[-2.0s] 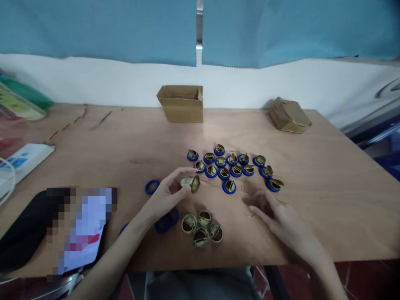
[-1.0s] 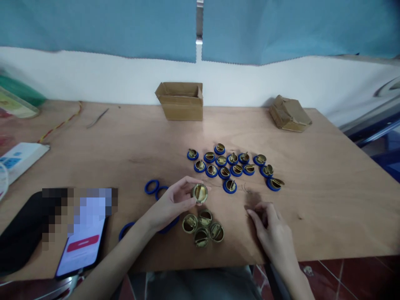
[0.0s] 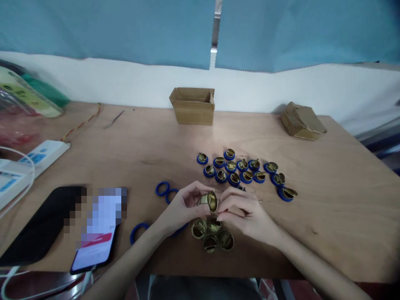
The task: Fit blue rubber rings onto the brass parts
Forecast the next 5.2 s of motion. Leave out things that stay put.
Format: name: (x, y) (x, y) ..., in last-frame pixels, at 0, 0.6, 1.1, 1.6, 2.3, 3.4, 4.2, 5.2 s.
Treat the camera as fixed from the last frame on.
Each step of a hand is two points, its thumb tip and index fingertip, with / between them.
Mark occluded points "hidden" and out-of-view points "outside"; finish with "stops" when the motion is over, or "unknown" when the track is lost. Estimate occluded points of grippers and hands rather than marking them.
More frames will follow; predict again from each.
brass part: (210, 201) (209, 204) (210, 208) (211, 220) (212, 209) (178, 182) (202, 195) (212, 197)
blue rubber ring: hidden hidden hidden hidden hidden (179, 221) (210, 201) (211, 195)
left hand: (212, 210)/(212, 194) (216, 215)/(214, 202) (215, 224)/(215, 204) (215, 240)/(215, 218) (215, 226)/(217, 205) (192, 188)/(189, 174) (208, 201)/(209, 185) (208, 199)/(215, 186)
right hand: (217, 216)/(218, 217) (216, 217)/(218, 219) (217, 221)/(221, 220) (223, 223)/(221, 232) (220, 219)/(226, 214) (175, 236)/(175, 212) (211, 206)/(207, 195) (211, 211)/(211, 187)

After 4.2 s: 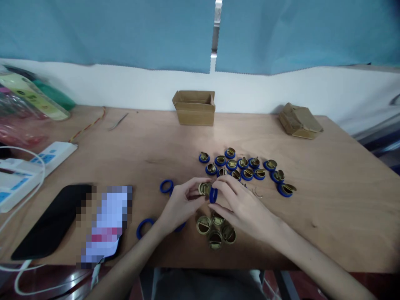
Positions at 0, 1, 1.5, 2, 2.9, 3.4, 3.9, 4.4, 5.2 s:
brass part: (205, 190) (214, 192) (214, 195) (213, 189) (190, 173) (199, 168) stops
blue rubber ring: (213, 195) (213, 190) (214, 194) (213, 188) (190, 175) (199, 169) stops
blue rubber ring: (179, 225) (179, 225) (179, 225) (179, 225) (179, 225) (179, 225) (179, 221) (212, 221) (226, 214)
left hand: (210, 196)/(211, 181) (211, 194)/(217, 182) (210, 195)/(218, 184) (209, 190)/(215, 177) (197, 179)/(191, 169) (205, 173)/(197, 162) (180, 219)/(179, 203) (211, 229)/(208, 207) (216, 214)/(225, 218)
right hand: (214, 200)/(210, 189) (214, 204)/(213, 181) (221, 191)/(217, 194) (221, 189)/(214, 181) (241, 173)/(236, 172) (240, 184)/(235, 190) (268, 199)/(264, 204) (255, 225)/(251, 229) (255, 219)/(250, 222)

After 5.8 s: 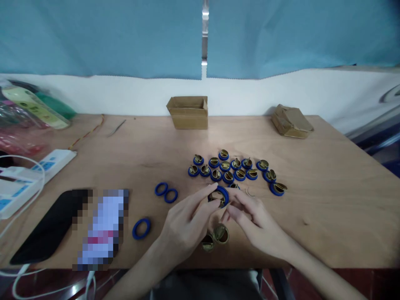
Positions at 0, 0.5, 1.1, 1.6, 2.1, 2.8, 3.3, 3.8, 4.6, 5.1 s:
brass part: (217, 199) (220, 184) (217, 191) (219, 194) (208, 185) (213, 192) (215, 194) (210, 197) (209, 193) (210, 191)
blue rubber ring: (221, 197) (220, 180) (217, 186) (218, 188) (205, 183) (211, 190) (212, 191) (209, 196) (209, 191) (209, 189)
thin wire clip: hidden hidden hidden hidden hidden (248, 194) (250, 195) (220, 185) (220, 197) (220, 194)
left hand: (208, 209)/(218, 204) (212, 188)/(214, 177) (213, 193)/(214, 186) (213, 188)/(215, 189) (213, 193)/(210, 179) (218, 201)/(217, 188) (219, 204)/(219, 189) (208, 208)/(214, 188) (205, 196)/(213, 189) (208, 194)/(215, 189)
right hand: (227, 204)/(215, 196) (225, 186)/(217, 184) (225, 188)/(213, 188) (225, 187)/(218, 189) (250, 178)/(248, 178) (251, 195)/(252, 195) (252, 192)/(257, 198) (222, 183)/(231, 191) (217, 196)/(217, 205) (221, 190)/(221, 202)

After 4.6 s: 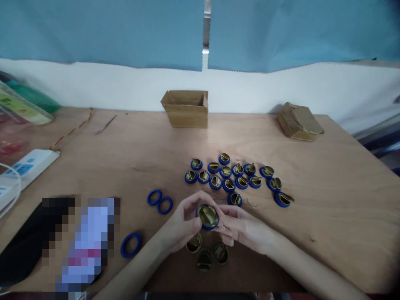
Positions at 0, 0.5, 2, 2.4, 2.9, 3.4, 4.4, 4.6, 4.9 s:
brass part: (208, 215) (209, 213) (214, 215) (214, 216) (214, 218) (214, 220) (219, 213) stops
blue rubber ring: (208, 217) (208, 215) (216, 215) (215, 216) (215, 218) (216, 220) (217, 214) stops
left hand: (203, 224)/(213, 208) (207, 220)/(215, 209) (225, 232)/(218, 201) (225, 231)/(221, 200) (226, 233)/(223, 203) (224, 229)/(225, 207) (216, 207)/(222, 204) stops
right hand: (218, 216)/(217, 223) (222, 209)/(221, 221) (226, 206)/(226, 219) (224, 207)/(228, 220) (221, 214)/(229, 226) (219, 215)/(228, 231) (220, 205)/(223, 219) stops

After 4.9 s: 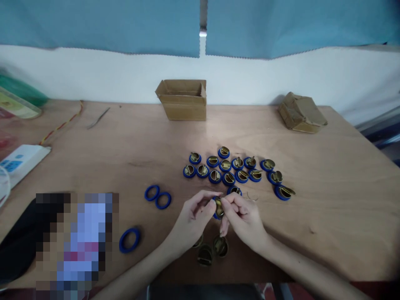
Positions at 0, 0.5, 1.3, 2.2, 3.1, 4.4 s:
brass part: (218, 208) (217, 206) (199, 198) (211, 189) stops
brass part: (220, 247) (220, 247) (220, 247) (220, 248) (215, 216) (217, 206)
blue rubber ring: (216, 208) (214, 205) (202, 197) (211, 191) stops
blue rubber ring: (163, 200) (163, 200) (163, 200) (163, 200) (209, 217) (216, 204)
left hand: (215, 200)/(221, 197) (218, 216)/(218, 198) (204, 200)/(205, 193) (167, 204)/(167, 192) (220, 235)/(212, 208) (207, 210)/(213, 196)
right hand: (220, 199)/(223, 212) (223, 198)/(227, 198) (234, 190)/(237, 188) (230, 265)/(216, 245) (217, 232)/(213, 218) (224, 206)/(223, 195)

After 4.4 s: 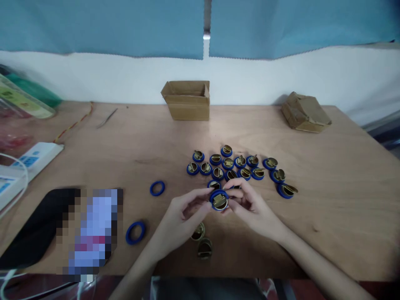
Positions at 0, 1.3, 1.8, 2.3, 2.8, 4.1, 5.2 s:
brass part: (219, 201) (216, 210) (216, 196) (212, 197) (209, 201) (212, 203) (213, 236)
blue rubber ring: (219, 198) (215, 205) (215, 195) (215, 191) (209, 201) (210, 203) (211, 237)
thin wire clip: hidden hidden hidden hidden hidden (250, 193) (225, 204)
left hand: (209, 205)/(215, 192) (211, 198)/(213, 201) (214, 206)/(214, 188) (208, 196)/(212, 190) (215, 211)/(212, 192) (216, 213)/(215, 195) (211, 265)/(227, 225)
right hand: (227, 201)/(225, 190) (219, 201)/(216, 199) (223, 197)/(220, 185) (224, 199)/(217, 187) (255, 189)/(250, 185) (250, 190)/(258, 195) (228, 198)/(231, 206)

